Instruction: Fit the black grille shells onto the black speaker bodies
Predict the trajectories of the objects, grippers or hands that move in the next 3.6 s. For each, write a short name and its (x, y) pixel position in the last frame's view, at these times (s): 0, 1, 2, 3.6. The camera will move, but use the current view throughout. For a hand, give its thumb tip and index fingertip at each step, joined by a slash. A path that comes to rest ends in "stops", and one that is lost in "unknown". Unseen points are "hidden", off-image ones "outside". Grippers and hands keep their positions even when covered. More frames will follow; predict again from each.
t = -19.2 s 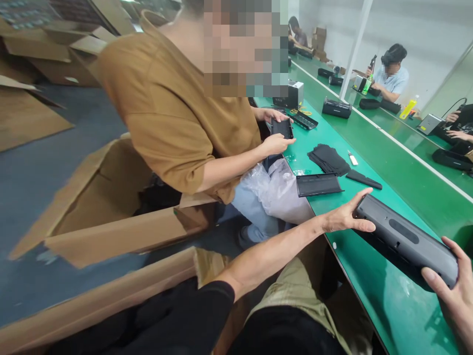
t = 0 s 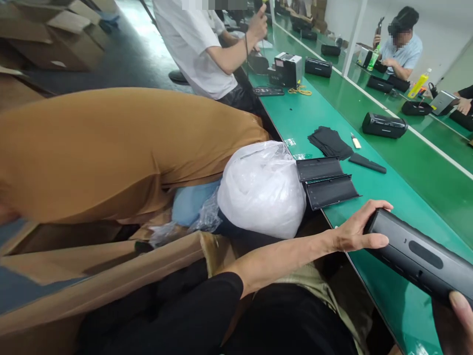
black speaker body with grille shell: (421, 260) (409, 243) (410, 227) (402, 231)
left hand: (391, 251)/(395, 210) (384, 255)/(388, 219) (387, 239)/(386, 213) (375, 210)/(380, 200)
right hand: (448, 285)/(452, 267) (429, 263)/(447, 266) (405, 239)/(420, 234) (433, 249)/(456, 243)

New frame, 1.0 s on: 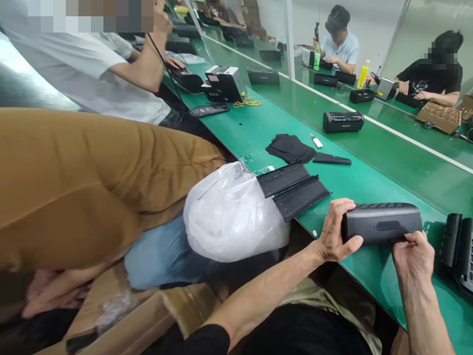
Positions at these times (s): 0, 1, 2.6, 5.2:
black speaker body with grille shell: (382, 224) (379, 209) (375, 214) hidden
left hand: (361, 244)/(356, 208) (360, 228)/(354, 203) (346, 203)/(349, 192) unknown
right hand: (404, 235)/(419, 232) (378, 222)/(391, 211) (402, 222)/(422, 209) unknown

